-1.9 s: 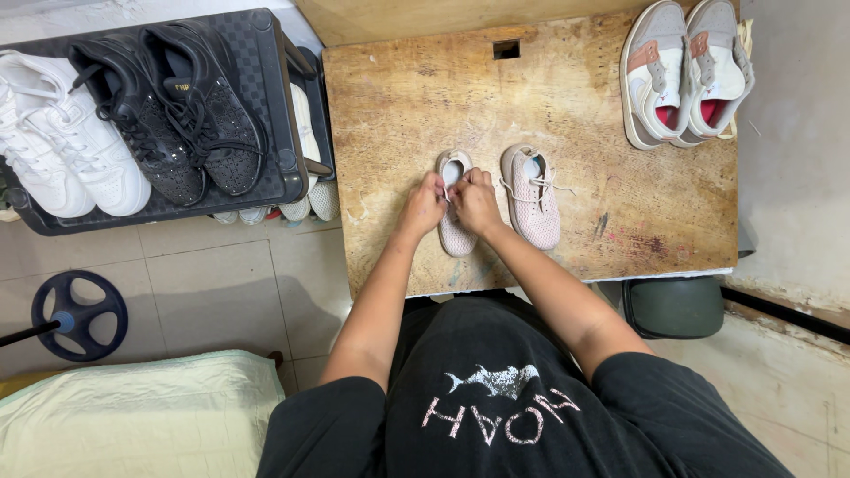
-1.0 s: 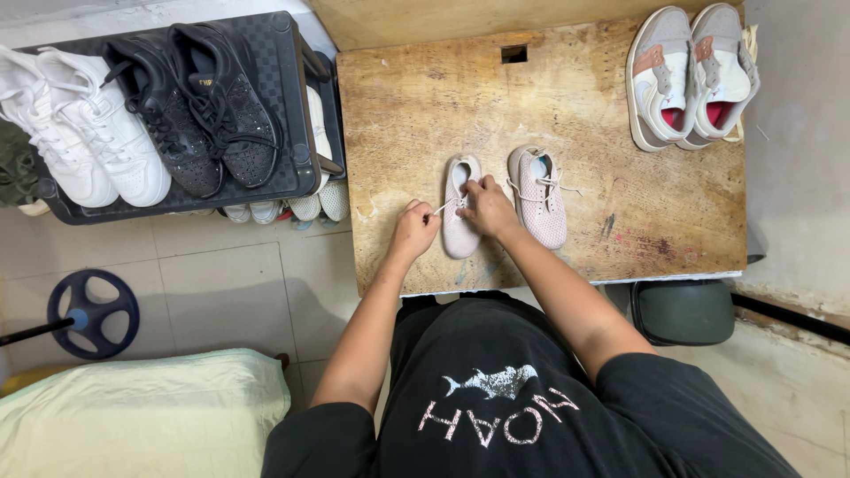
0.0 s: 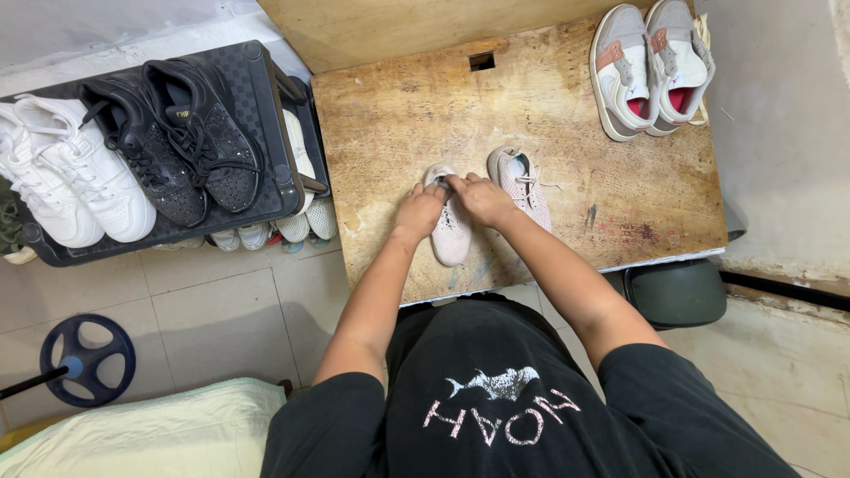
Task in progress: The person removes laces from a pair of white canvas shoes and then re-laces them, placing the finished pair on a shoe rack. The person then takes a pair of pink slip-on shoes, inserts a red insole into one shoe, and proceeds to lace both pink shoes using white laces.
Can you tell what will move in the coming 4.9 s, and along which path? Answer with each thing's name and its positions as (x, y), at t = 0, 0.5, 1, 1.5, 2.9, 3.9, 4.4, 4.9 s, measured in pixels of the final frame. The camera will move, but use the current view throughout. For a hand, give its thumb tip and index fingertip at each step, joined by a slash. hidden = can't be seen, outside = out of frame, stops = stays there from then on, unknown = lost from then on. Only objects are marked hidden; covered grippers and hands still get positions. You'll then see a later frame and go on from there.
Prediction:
pink knit shoe with white lace: (448, 216) (426, 190) (425, 182) (410, 164) (403, 166) stops
pink knit shoe with white lace: (521, 193) (521, 193) (521, 193) (521, 193) (465, 214) (459, 229) (459, 222) (460, 216)
left hand: (433, 204)/(438, 194) (435, 203)/(434, 206) (423, 203)/(406, 187) (421, 190)/(397, 169) (423, 217)/(423, 215) (466, 215)/(462, 198) (442, 233)/(438, 233) (456, 226)/(455, 223)
right hand: (466, 197)/(452, 178) (484, 197)/(479, 190) (443, 201)/(440, 174) (462, 186)/(456, 172) (517, 203)/(520, 203) (464, 218)/(470, 213) (486, 231)/(463, 213) (476, 223)/(470, 222)

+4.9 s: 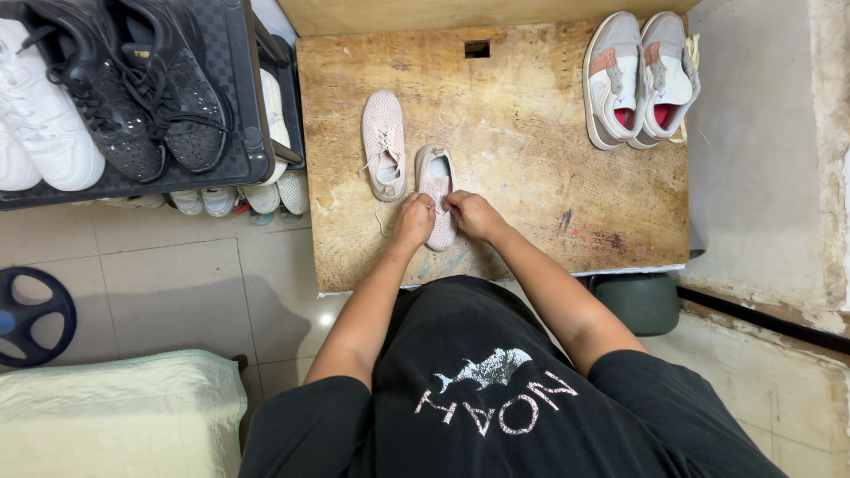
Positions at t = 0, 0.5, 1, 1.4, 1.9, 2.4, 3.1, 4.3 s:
left hand: (432, 210)/(431, 206) (431, 207)/(434, 204) (441, 206)/(442, 203) (441, 206)/(441, 207) (444, 211)/(446, 212) (444, 216)/(443, 204) (437, 198)/(438, 199) (440, 194)/(433, 204)
right hand: (452, 209)/(446, 206) (453, 214)/(447, 202) (453, 213)/(451, 201) (452, 217)/(456, 205) (457, 213)/(459, 207) (491, 196)/(490, 200) (462, 207)/(458, 190) (447, 190)/(446, 184)

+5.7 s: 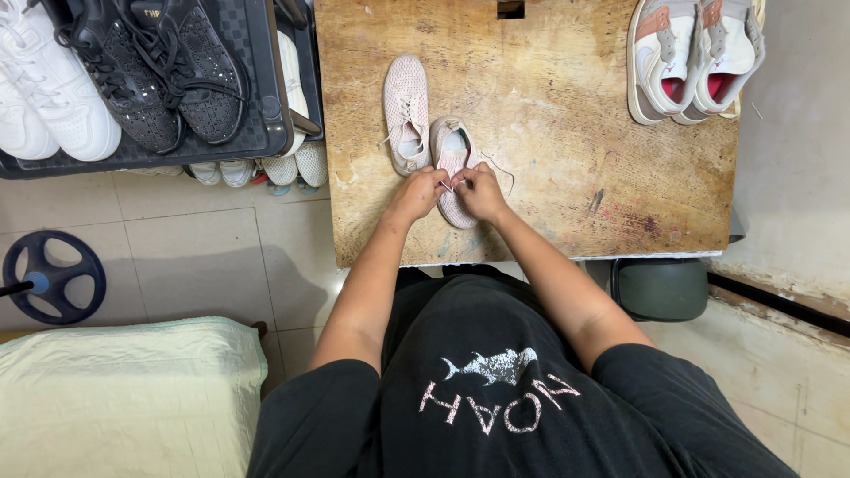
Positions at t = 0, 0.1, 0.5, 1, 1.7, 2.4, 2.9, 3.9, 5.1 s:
left hand: (443, 189)/(447, 184) (443, 189)/(447, 183) (443, 190)/(435, 170) (449, 198)/(444, 196) (405, 203)/(411, 216) (456, 175)/(462, 168) (440, 151)/(443, 144) (418, 202)/(413, 204) (405, 130)/(409, 123)
right hand: (455, 186)/(456, 182) (456, 186)/(456, 183) (457, 193)/(455, 188) (457, 202)/(455, 188) (458, 202)/(459, 180) (490, 170)/(490, 156) (473, 149)/(470, 142) (450, 189)/(443, 177) (507, 144)/(507, 134)

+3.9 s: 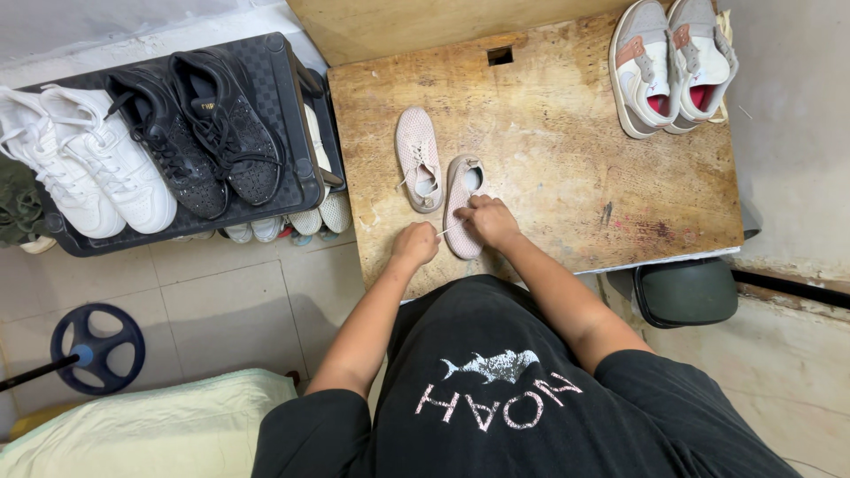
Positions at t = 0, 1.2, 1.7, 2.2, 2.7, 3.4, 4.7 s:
left hand: (438, 239)/(433, 242) (422, 178)/(424, 170) (461, 216)/(458, 213) (471, 214)/(473, 209) (475, 217)/(474, 211) (468, 228)/(474, 198) (456, 208)/(465, 202)
right hand: (467, 225)/(459, 214) (516, 180)/(514, 170) (474, 205)/(481, 205) (480, 203)/(485, 207) (483, 218)/(484, 212) (563, 192)/(564, 194) (503, 217)/(497, 215)

